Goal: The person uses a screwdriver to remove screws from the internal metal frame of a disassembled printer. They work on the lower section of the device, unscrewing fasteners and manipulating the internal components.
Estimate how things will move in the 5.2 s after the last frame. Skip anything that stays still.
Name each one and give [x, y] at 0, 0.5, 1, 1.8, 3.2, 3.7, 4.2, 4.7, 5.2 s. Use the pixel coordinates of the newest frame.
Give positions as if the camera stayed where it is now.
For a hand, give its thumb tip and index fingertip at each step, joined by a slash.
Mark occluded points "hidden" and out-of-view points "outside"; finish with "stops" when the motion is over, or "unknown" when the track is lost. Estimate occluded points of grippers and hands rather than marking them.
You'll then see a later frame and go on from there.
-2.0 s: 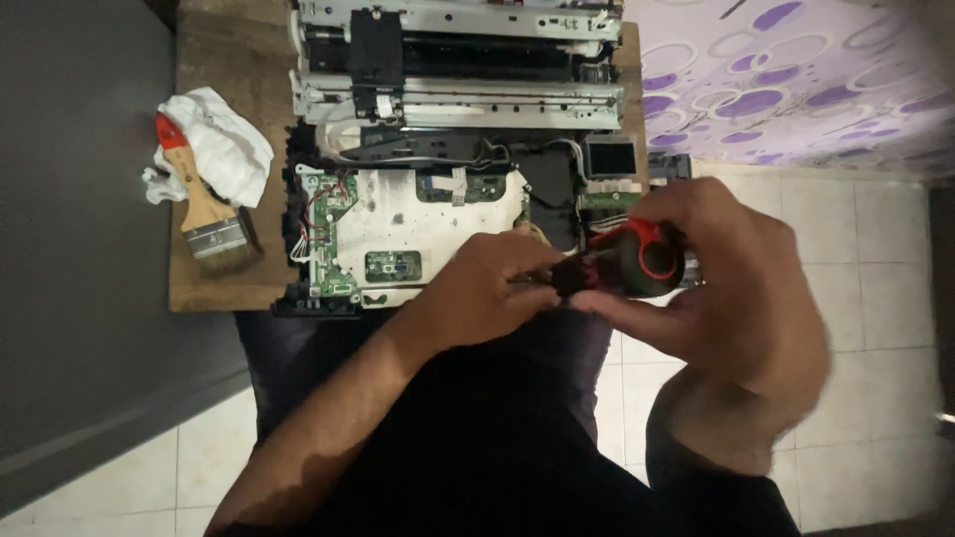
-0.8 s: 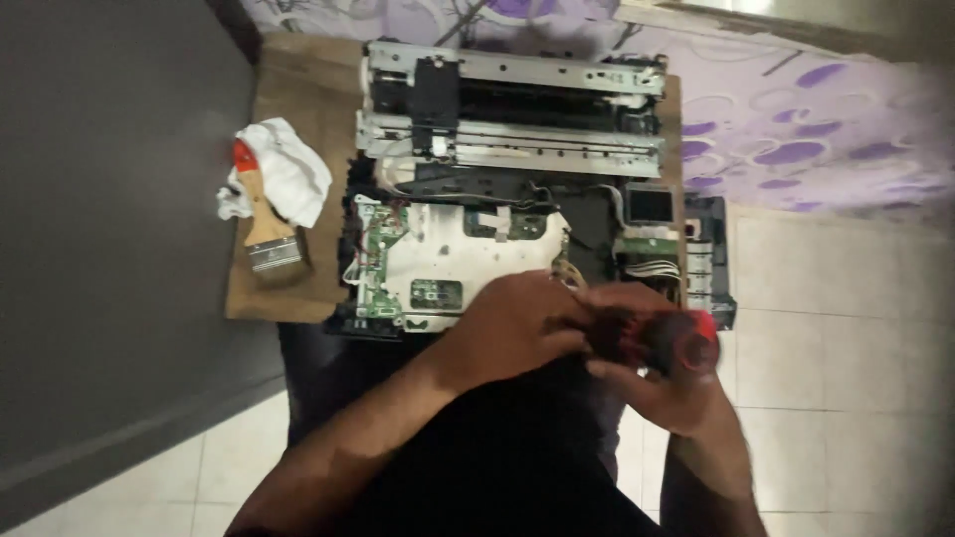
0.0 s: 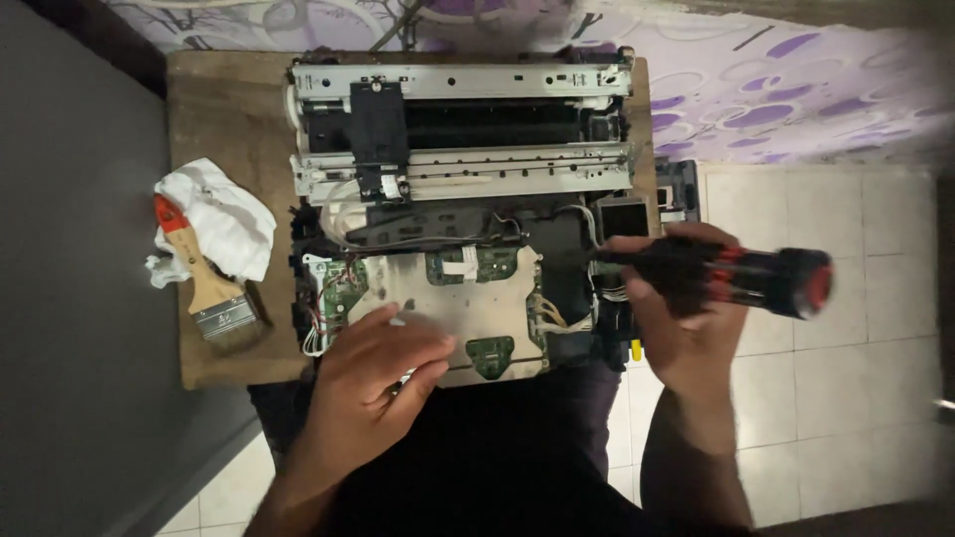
black and red screwdriver: [707, 274] [674, 258] [755, 306] [684, 382] [474, 410] [482, 411] [507, 427] [485, 432] [456, 430]
left hand: [445, 363]/[449, 348] [441, 356]/[447, 341] [509, 333]/[493, 269] [377, 362]/[381, 327] [370, 373]/[362, 387] [410, 391]/[398, 348] [365, 375]/[324, 274] [377, 371]/[345, 259] [368, 376]/[315, 279]
right hand: [629, 278]/[668, 236] [602, 272]/[632, 225] [658, 316]/[695, 257] [592, 417]/[630, 326] [405, 443]/[413, 366] [409, 438]/[421, 361] [437, 447]/[445, 371] [420, 448]/[419, 385] [397, 451]/[397, 386]

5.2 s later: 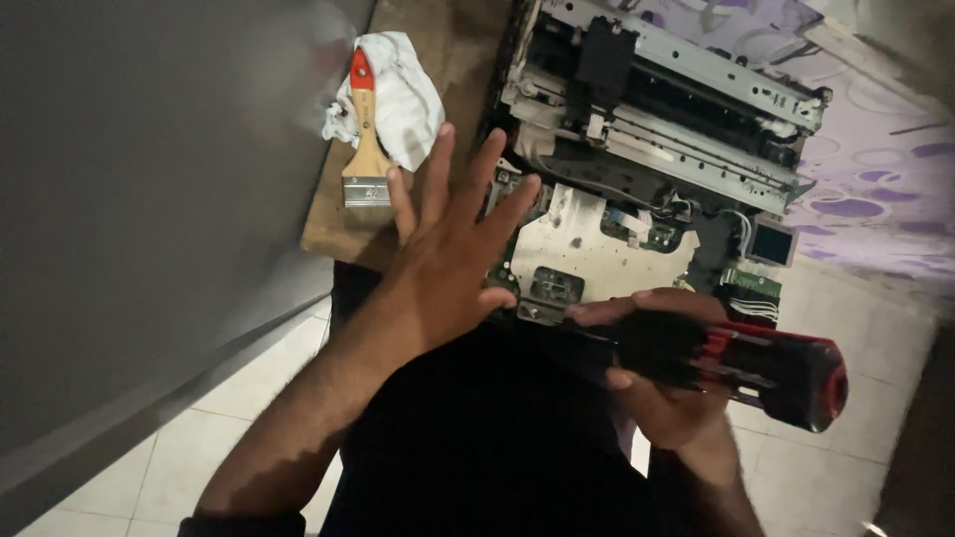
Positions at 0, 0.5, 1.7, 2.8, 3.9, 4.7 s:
black and red screwdriver: [704, 357] [689, 348] [637, 323] [607, 306] [590, 343] [586, 316]
left hand: [505, 299]/[538, 182] [487, 274]/[555, 180] [524, 283]/[528, 157] [541, 313]/[525, 318] [550, 320]/[548, 323] [551, 324]/[541, 308]
right hand: [609, 362]/[642, 300] [597, 360]/[629, 293] [560, 341]/[580, 276] [624, 398]/[666, 234] [571, 412]/[569, 309] [567, 355]/[589, 280]

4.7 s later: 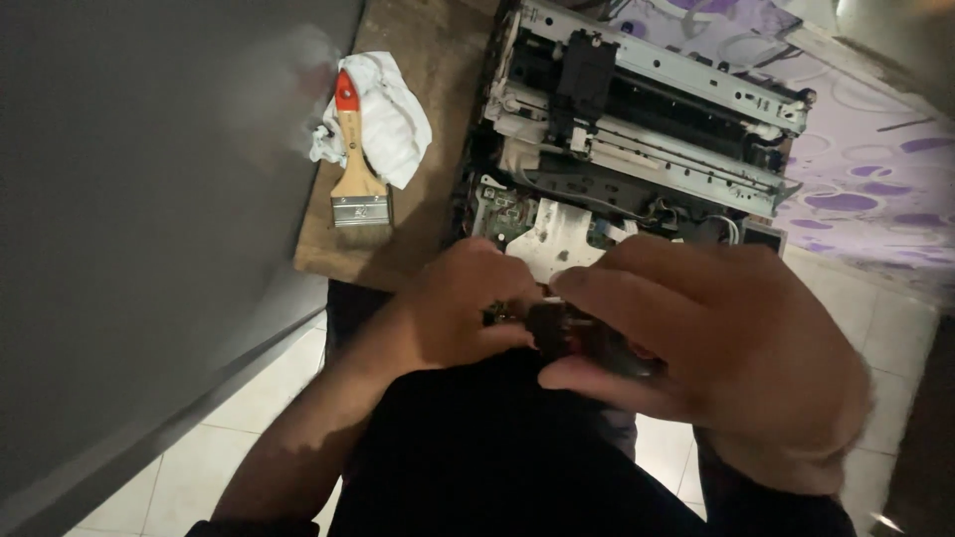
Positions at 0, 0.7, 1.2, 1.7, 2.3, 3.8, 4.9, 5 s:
black and red screwdriver: [570, 334] [568, 316] [561, 336] [564, 346] [572, 343] [565, 363] [554, 342] [563, 346]
left hand: [538, 339]/[529, 324] [523, 319]/[500, 328] [538, 329]/[510, 338] [534, 348]/[536, 314] [536, 335]/[527, 320] [527, 342]/[541, 341] [511, 331]/[524, 334] [523, 331]/[512, 342]
right hand: [548, 377]/[567, 303] [582, 368]/[534, 334] [586, 390]/[540, 362] [551, 385]/[541, 312] [537, 389]/[584, 323] [552, 408]/[515, 327] [549, 378]/[536, 329] [546, 389]/[547, 328]

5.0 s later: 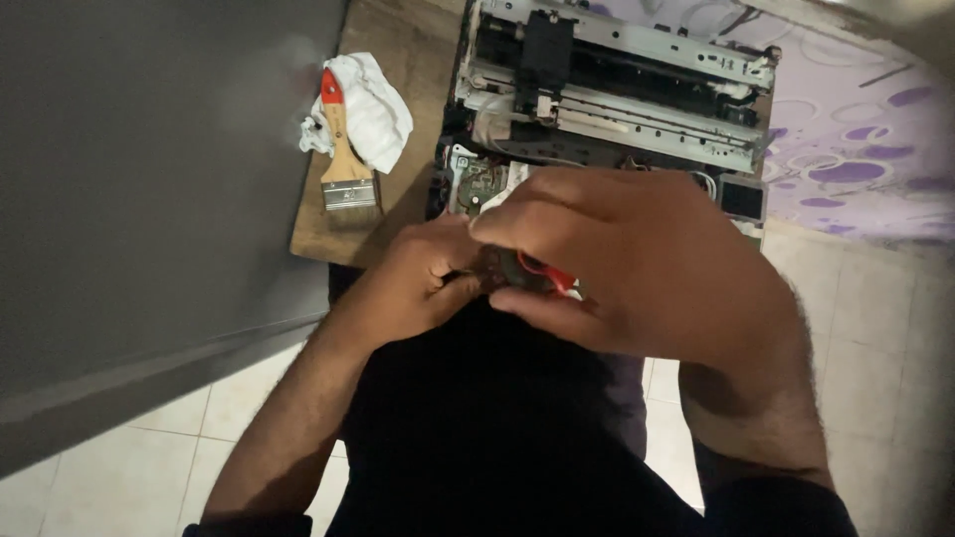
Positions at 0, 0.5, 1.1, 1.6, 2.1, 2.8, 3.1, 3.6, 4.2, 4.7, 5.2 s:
black and red screwdriver: [519, 272] [520, 283] [520, 297] [531, 269] [527, 277] [531, 275] [533, 275] [534, 276] [535, 270] [521, 246] [617, 312]
left hand: [490, 274]/[480, 284] [504, 271]/[516, 263] [487, 285]/[504, 273] [498, 283]/[500, 273] [497, 284]/[495, 271] [496, 265]/[487, 280] [506, 279]/[483, 284] [485, 278]/[483, 285] [512, 278]/[490, 291] [498, 272]/[489, 275] [551, 306]/[531, 305]
right hand: [496, 300]/[484, 232] [544, 342]/[466, 258] [516, 338]/[513, 276] [503, 311]/[558, 253] [495, 317]/[570, 267] [554, 287]/[487, 272] [497, 320]/[555, 247] [546, 309]/[526, 266] [521, 303]/[531, 242] [491, 294]/[513, 164] [549, 353]/[571, 264]

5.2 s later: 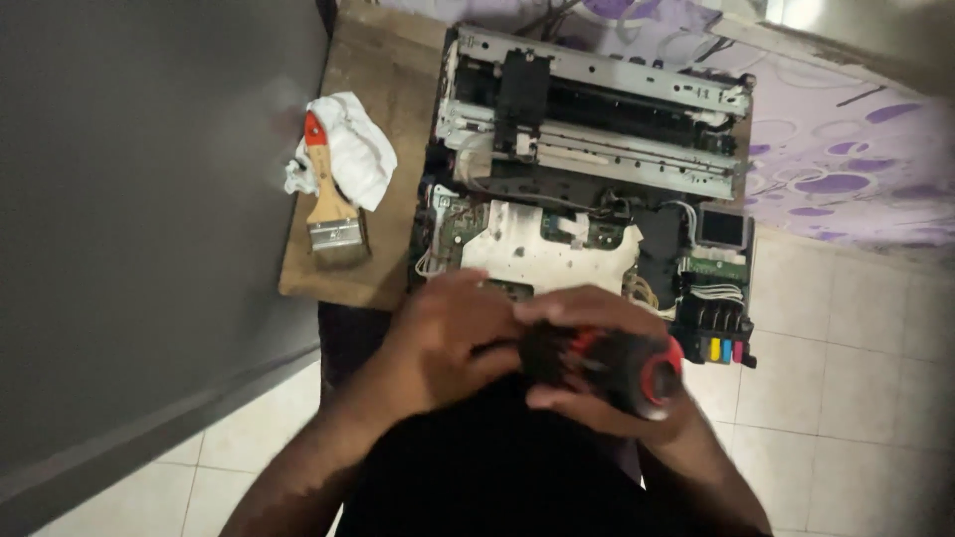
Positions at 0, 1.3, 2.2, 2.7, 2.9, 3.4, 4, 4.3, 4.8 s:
black and red screwdriver: [594, 362] [767, 284] [864, 381] [823, 378] [810, 376] [759, 355] [794, 369] [803, 358] [796, 356]
left hand: [533, 351]/[514, 349] [461, 275]/[468, 254] [655, 289]/[653, 241] [602, 276]/[611, 260] [597, 278]/[604, 267] [574, 280]/[571, 265] [574, 287]/[579, 266] [575, 290]/[584, 268] [565, 289]/[572, 274]
right hand: [530, 403]/[548, 317] [688, 267]/[717, 236] [730, 350]/[768, 304] [694, 351]/[724, 305] [687, 347]/[709, 307] [646, 335]/[668, 291] [669, 349]/[689, 305] [679, 345]/[695, 302] [670, 344]/[685, 298]

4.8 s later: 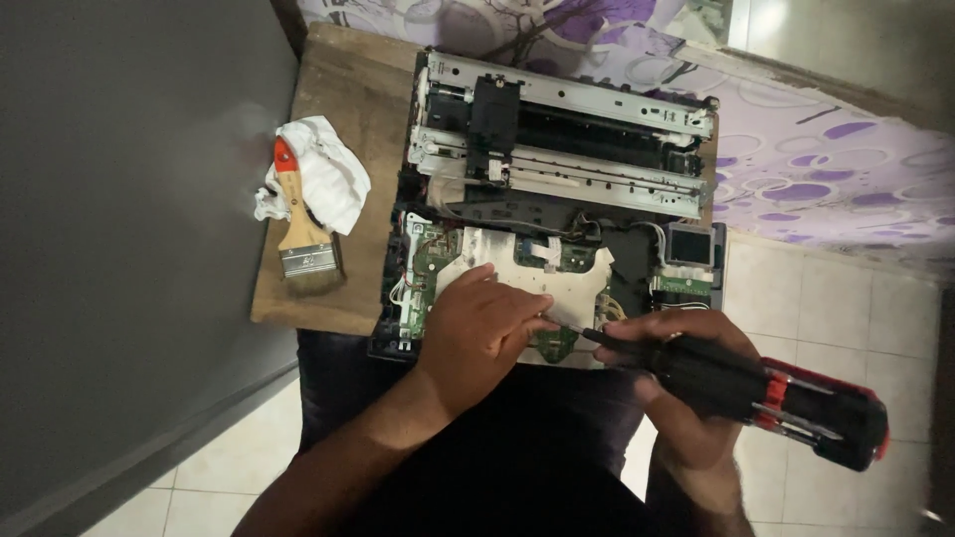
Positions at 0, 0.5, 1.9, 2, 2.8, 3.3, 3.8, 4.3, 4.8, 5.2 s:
black and red screwdriver: [754, 391] [749, 394] [661, 271] [608, 231] [524, 187] [490, 167] [483, 183] [472, 183] [470, 177] [481, 196]
left hand: [539, 316]/[544, 303] [540, 316]/[548, 303] [449, 287]/[440, 238] [399, 269]/[391, 226] [389, 258]/[395, 233] [452, 209]/[455, 204] [456, 230]/[468, 222] [475, 232]/[467, 225] [481, 229]/[456, 222] [483, 230]/[487, 213]
right hand: [637, 378]/[651, 331] [634, 382]/[650, 332] [553, 294]/[567, 249] [511, 267]/[526, 220] [458, 235]/[462, 196] [440, 229]/[452, 167] [451, 215]/[451, 142] [457, 215]/[427, 146] [477, 194]/[426, 174] [478, 247]/[444, 166]

